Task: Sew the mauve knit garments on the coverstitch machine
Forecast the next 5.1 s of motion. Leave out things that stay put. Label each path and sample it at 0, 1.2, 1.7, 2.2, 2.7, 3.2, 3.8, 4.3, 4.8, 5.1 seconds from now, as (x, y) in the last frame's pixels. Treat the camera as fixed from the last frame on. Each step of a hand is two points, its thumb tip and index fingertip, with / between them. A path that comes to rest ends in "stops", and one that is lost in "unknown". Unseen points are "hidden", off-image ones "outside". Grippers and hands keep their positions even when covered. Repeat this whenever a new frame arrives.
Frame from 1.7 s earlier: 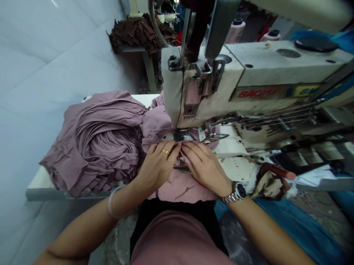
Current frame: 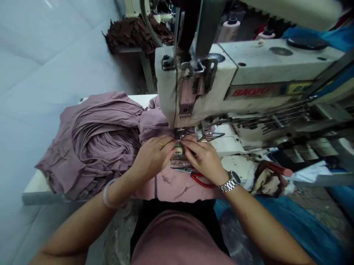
mauve knit garment: hidden hidden hidden (152, 110) (155, 116) (157, 124) (159, 128) (158, 131) (158, 128) (158, 127)
left hand: (176, 151)/(177, 143) (140, 108)/(137, 103) unknown
right hand: (185, 149)/(180, 142) (198, 137)/(195, 133) unknown

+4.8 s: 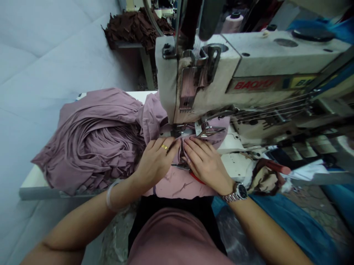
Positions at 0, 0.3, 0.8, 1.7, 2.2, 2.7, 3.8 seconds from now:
mauve knit garment: (158, 124) (157, 123) (157, 123) (157, 123) (157, 124) (164, 133) (158, 123)
left hand: (172, 153)/(179, 141) (171, 155)/(179, 145) (172, 155)/(178, 143) (170, 153)/(177, 140) (170, 153)/(176, 140) (169, 160)/(177, 155) (170, 146)/(176, 142)
right hand: (188, 158)/(184, 144) (187, 155)/(181, 142) (186, 156)/(180, 145) (183, 154)/(179, 140) (182, 153)/(178, 142) (184, 159)/(178, 151) (182, 148)/(177, 140)

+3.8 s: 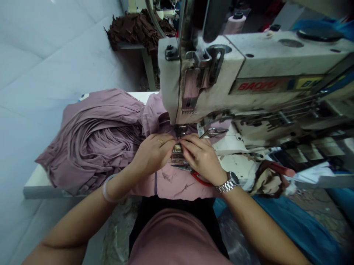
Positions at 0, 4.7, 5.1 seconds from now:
left hand: (172, 147)/(177, 143) (110, 126)/(102, 127) (118, 127)/(112, 125)
right hand: (184, 148)/(179, 141) (258, 155)/(257, 156) (242, 151)/(236, 152)

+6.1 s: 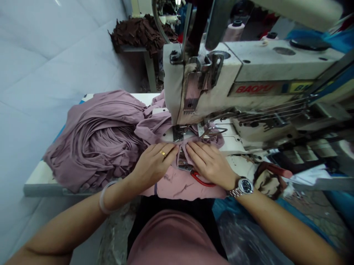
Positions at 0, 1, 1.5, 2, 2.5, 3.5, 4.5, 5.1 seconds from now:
mauve knit garment: (160, 132) (158, 131) (159, 131) (159, 130) (164, 132) (159, 124) (161, 121) hidden
left hand: (171, 158)/(178, 148) (172, 158)/(179, 148) (172, 158)/(179, 146) (173, 153)/(179, 141) (175, 154)/(179, 149) (178, 150)/(179, 142) (132, 104)/(132, 100) (160, 87)/(160, 87)
right hand: (193, 159)/(187, 148) (184, 159)/(180, 149) (183, 159)/(180, 147) (182, 154)/(180, 140) (184, 155)/(178, 149) (185, 146)/(180, 139) unknown

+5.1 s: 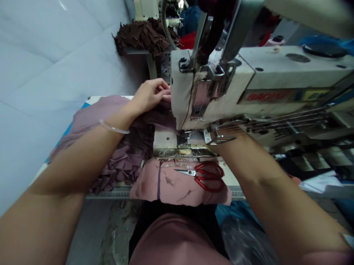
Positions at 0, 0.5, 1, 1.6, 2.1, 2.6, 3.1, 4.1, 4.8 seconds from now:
mauve knit garment: (163, 112) (165, 120) (166, 130) (166, 130) (168, 128) (166, 142) (173, 147) (166, 137) (166, 134)
left hand: (164, 91)/(164, 91) (125, 133)/(130, 127) (149, 145)/(146, 144) (141, 142)/(141, 138) (136, 133)/(137, 129) (166, 152)/(162, 146) (169, 158)/(177, 146) (177, 161)/(184, 148) (175, 158)/(184, 147)

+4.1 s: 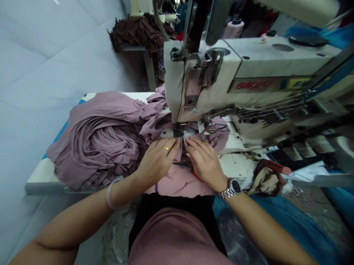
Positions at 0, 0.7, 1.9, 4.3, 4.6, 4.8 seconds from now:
left hand: (174, 154)/(180, 142) (172, 152)/(180, 141) (179, 150)/(179, 141) (115, 122)/(113, 120) (130, 122)/(131, 120) (123, 120)/(120, 122)
right hand: (189, 155)/(184, 148) (187, 154)/(182, 149) (184, 148)/(180, 141) (233, 127)/(231, 130) (267, 146)/(253, 146) (281, 148)/(263, 142)

